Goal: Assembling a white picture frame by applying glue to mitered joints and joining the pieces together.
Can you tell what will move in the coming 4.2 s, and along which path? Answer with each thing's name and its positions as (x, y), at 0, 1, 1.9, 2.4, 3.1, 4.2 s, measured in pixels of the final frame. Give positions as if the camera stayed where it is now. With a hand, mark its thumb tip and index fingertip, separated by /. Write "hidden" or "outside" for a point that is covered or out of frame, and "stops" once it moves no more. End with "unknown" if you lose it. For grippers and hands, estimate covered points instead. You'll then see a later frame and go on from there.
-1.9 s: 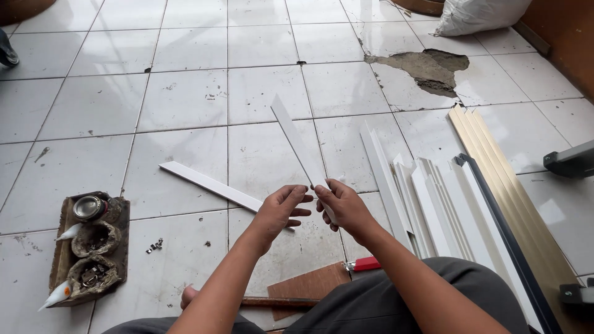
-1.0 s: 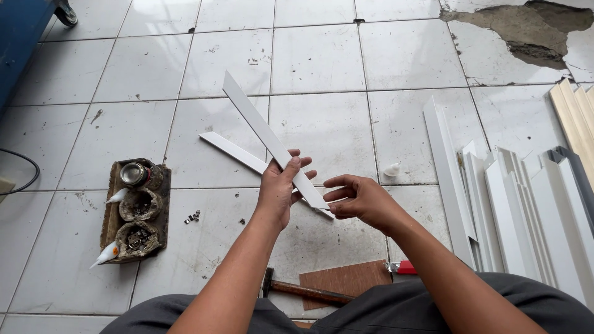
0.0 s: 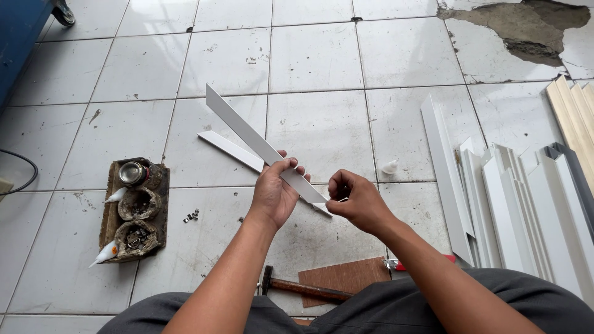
white mitered frame strip: (264, 149) (259, 146) (267, 162) (269, 164) (271, 166) (297, 167)
left hand: (288, 160)/(280, 153) (283, 160)/(277, 151) (281, 168)/(277, 159) (280, 167)/(278, 159) (281, 168)/(278, 160) (307, 178)/(305, 167)

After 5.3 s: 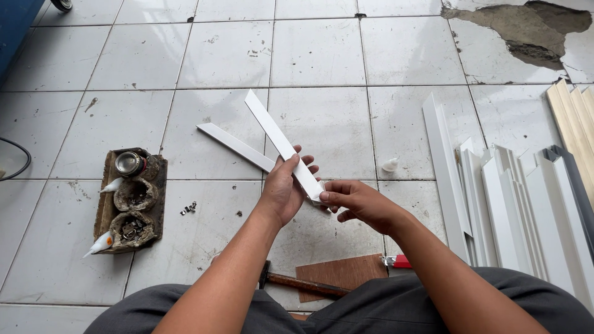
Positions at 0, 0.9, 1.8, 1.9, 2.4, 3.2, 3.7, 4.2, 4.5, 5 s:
white mitered frame strip: (286, 150) (345, 142) (343, 146) (344, 146) (344, 146) (344, 146) (342, 148) stops
white mitered frame strip: (263, 162) (258, 183) (261, 181) (260, 181) (260, 181) (260, 181) (258, 183) (256, 183) stops
left hand: (295, 157)/(297, 147) (336, 204)/(323, 193) (331, 207)/(326, 194) (331, 207)/(326, 193) (328, 207)/(325, 191) (328, 208)/(326, 194) (329, 208)/(326, 194) (330, 207)/(337, 182) (329, 208)/(338, 193) (330, 208)/(338, 198)
right hand: (320, 195)/(318, 201) (344, 192)/(352, 192) (345, 192)/(349, 200) (345, 193)/(348, 202) (346, 193)/(348, 204) (344, 193)/(348, 205) (342, 195)/(347, 207) (343, 191)/(342, 210) (339, 195)/(340, 213) (340, 205)/(341, 215)

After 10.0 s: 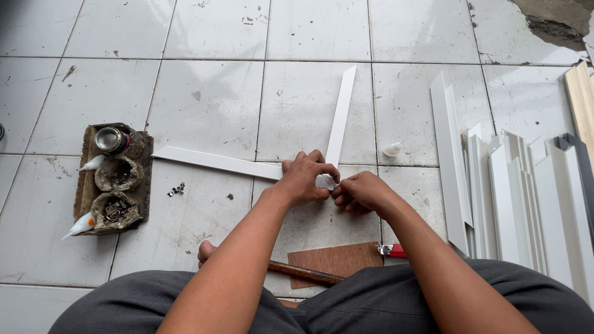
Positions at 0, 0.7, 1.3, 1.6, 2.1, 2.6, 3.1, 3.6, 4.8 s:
small white glue bottle: (392, 149) (392, 149) (392, 149) (392, 149) (392, 149) (392, 149) (392, 149) (392, 149) (343, 203)
left hand: (326, 191)/(336, 181) (324, 192)/(337, 182) (325, 192)/(337, 179) (326, 192)/(341, 170) (326, 192)/(337, 181) (325, 192)/(336, 182) (326, 190)/(337, 181) (331, 186)/(344, 177) (325, 186)/(338, 177)
right hand: (343, 190)/(336, 196) (338, 188)/(339, 196) (337, 186)/(338, 198) (336, 186)/(337, 199) (336, 194)/(341, 199) (335, 188)/(338, 197) (380, 168)/(378, 167) (406, 162)/(423, 137) (343, 216)/(353, 214)

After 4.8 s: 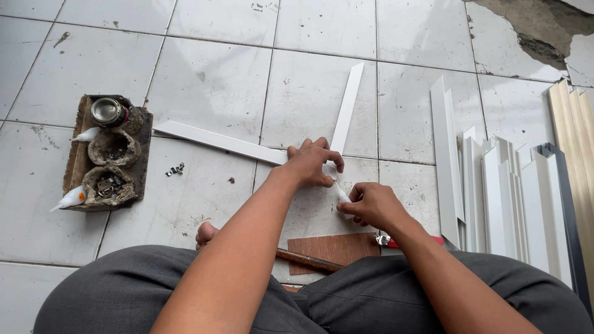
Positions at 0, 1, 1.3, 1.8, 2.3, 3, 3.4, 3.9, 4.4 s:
small white glue bottle: (343, 197) (344, 196) (343, 196) (343, 196) (344, 195) (390, 163) (397, 163) stops
right hand: (344, 209)/(352, 208) (343, 206)/(352, 208) (343, 206)/(353, 208) (343, 206)/(353, 208) (343, 206)/(353, 208) (382, 171)/(393, 161) (390, 173)/(400, 161) (351, 200)/(362, 174) (338, 204)/(348, 181)

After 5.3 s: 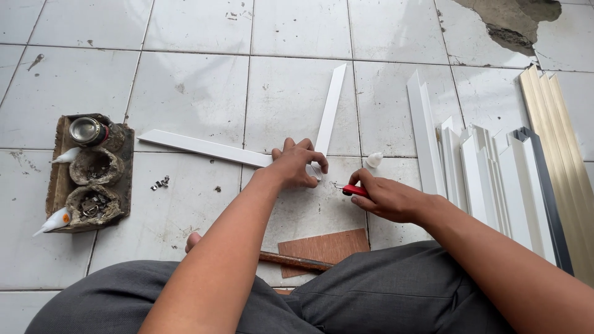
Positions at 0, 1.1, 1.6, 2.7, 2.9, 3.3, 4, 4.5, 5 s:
white mitered frame strip: (328, 121) (336, 124) (335, 123) (336, 124) (338, 121) (357, 131) (347, 135) (345, 140) (342, 139)
white mitered frame strip: (227, 153) (233, 145) (233, 145) (237, 151) (238, 148) (251, 151) (241, 152) (239, 156) (237, 158)
red utility knife: (357, 191) (340, 184) (340, 191) (350, 215) stops
left hand: (313, 180)/(324, 173) (312, 183)/(325, 176) (311, 183)/(324, 176) (293, 182)/(311, 154) (293, 175)/(309, 155) (304, 179)/(323, 153) (318, 173)/(282, 175) (306, 179)/(286, 181) (300, 176)/(291, 181)
right hand: (360, 197)/(358, 188) (342, 188)/(351, 185) (343, 194)/(352, 191) (336, 191)/(347, 181) (340, 189)/(349, 179) (325, 172)/(339, 168) (326, 165)/(327, 196) (327, 165)/(336, 199) (340, 152)/(328, 170)

